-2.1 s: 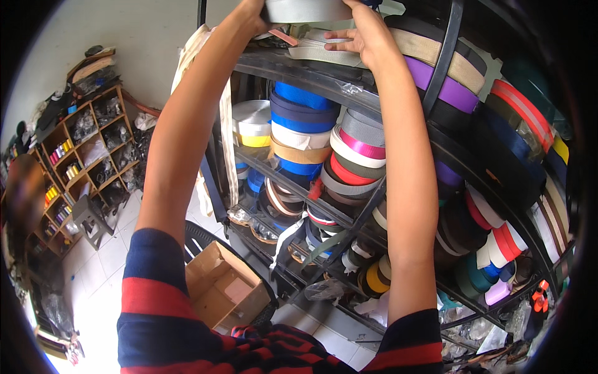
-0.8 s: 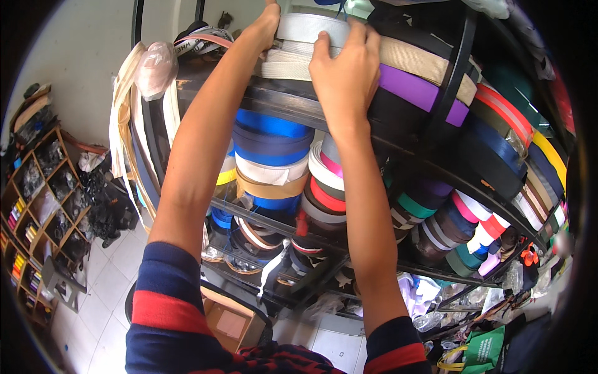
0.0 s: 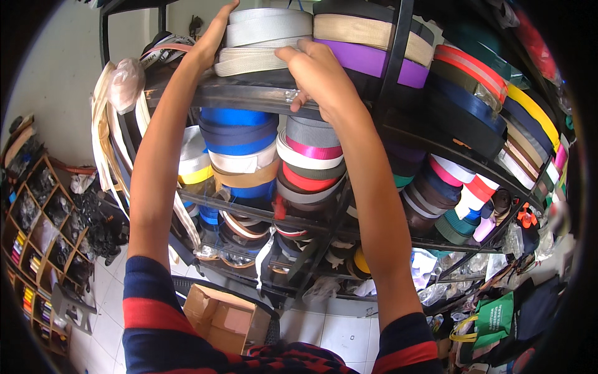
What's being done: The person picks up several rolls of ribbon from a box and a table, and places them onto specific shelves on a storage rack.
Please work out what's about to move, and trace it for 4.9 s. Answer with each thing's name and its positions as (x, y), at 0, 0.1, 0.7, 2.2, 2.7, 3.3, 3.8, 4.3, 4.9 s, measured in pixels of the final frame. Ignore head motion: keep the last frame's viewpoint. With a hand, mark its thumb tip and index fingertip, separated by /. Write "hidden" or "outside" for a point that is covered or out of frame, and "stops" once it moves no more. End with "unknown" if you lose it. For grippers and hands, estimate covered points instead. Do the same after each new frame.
beige ribbon roll: hidden hidden hidden outside outside outside outside outside (495, 349)
left hand: (237, 0)/(235, 9) (235, 1)/(234, 8) (208, 2)/(204, 9) outside outside outside outside outside (498, 346)/(497, 338)
right hand: (278, 54)/(292, 53) (278, 55)/(295, 52) (297, 107)/(300, 76) outside unknown

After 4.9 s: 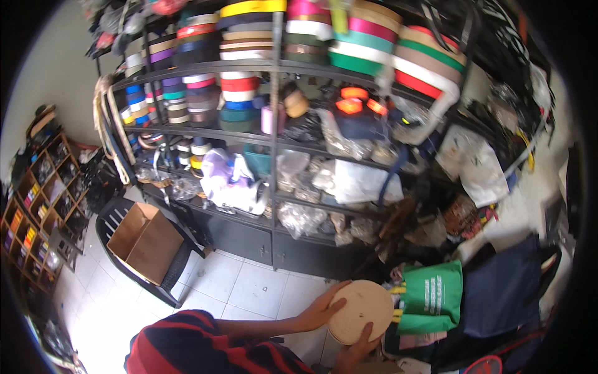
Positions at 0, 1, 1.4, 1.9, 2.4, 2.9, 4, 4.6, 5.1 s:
beige ribbon roll: (361, 312) (193, 157) (141, 119) (119, 63) (151, 39) (152, 40) hidden hidden hidden
left hand: (345, 297)/(350, 285) (187, 171)/(167, 158) (135, 132)/(125, 129) (113, 67)/(111, 65) (136, 35)/(143, 37) (136, 40)/(141, 42) (194, 176)/(201, 177) (255, 344)/(255, 345) outside
right hand: (371, 325)/(381, 319) (215, 162)/(221, 151) (154, 125)/(164, 104) (122, 75)/(125, 64) (137, 79)/(138, 73) (142, 81)/(143, 75) (208, 231)/(213, 229) (219, 372)/outside outside

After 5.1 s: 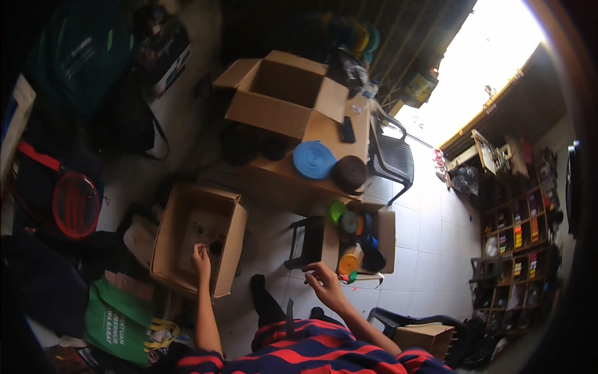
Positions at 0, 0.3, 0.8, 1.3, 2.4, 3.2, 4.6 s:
small black ribbon roll: (216, 248) (216, 248) (220, 241) (249, 235) outside outside outside
left hand: (203, 247)/(204, 245) (216, 252)/(211, 245) (229, 249)/(224, 241) (257, 243)/(249, 228) outside outside outside
right hand: (306, 275)/(305, 269) (280, 274)/(280, 271) (276, 274)/(277, 270) (300, 281)/(307, 272) outside outside outside

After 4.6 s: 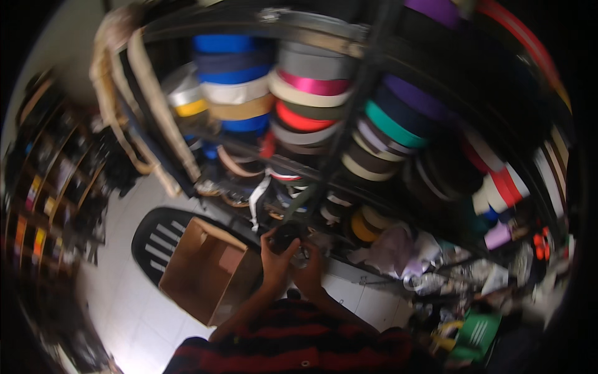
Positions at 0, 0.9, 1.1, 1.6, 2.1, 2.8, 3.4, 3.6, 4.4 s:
small black ribbon roll: (288, 239) (397, 192) (400, 196) (399, 196) (399, 196) hidden hidden hidden hidden
left hand: (296, 241)/(277, 230) (385, 205)/(386, 177) (390, 204)/(392, 181) (388, 210)/(391, 174) (358, 244)/(362, 224) (383, 361)/(384, 363) outside outside outside
right hand: (286, 259)/(301, 245) (395, 205)/(412, 205) (402, 204)/(417, 206) (401, 217)/(414, 213) (380, 291)/(393, 286) outside outside outside outside

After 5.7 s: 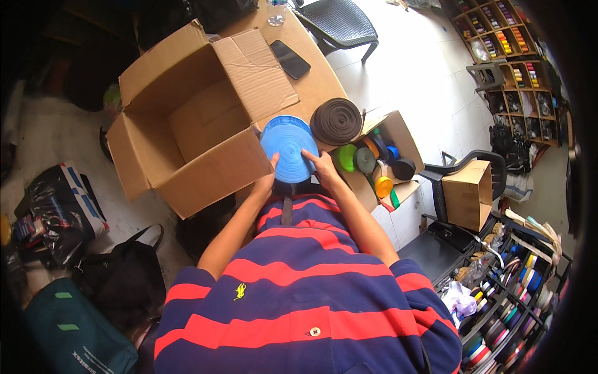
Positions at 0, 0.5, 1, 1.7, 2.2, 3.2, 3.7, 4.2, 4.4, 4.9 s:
large light blue ribbon roll: (289, 152) (343, 172) (387, 185) (436, 286) (445, 286) (541, 291) hidden hidden hidden hidden
left hand: (279, 154)/(271, 150) (296, 137)/(295, 133) (358, 168)/(361, 153) unknown
right hand: (303, 150)/(310, 152) (355, 181)/(352, 169) (371, 199)/(375, 187) (417, 283)/(421, 275) (429, 288)/(428, 282) (526, 295)/(529, 301) (531, 290)/(534, 293) stops

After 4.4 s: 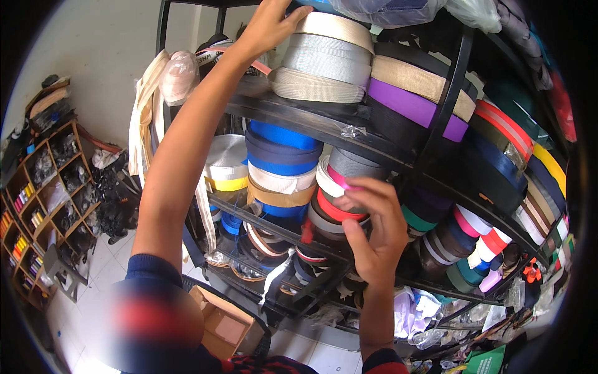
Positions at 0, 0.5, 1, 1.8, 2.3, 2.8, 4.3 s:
large light blue ribbon roll: (322, 6) (316, 7) (323, 7) (350, 12) (376, 19) hidden hidden
left hand: (307, 11)/outside outside (305, 6)/(291, 2) (297, 45)/(275, 34) (336, 326)/(338, 319) outside outside
right hand: (343, 216)/(350, 193) (354, 36)/(374, 24) (342, 42)/(376, 18) (330, 97)/(351, 78) (366, 355)/(367, 350) outside unknown

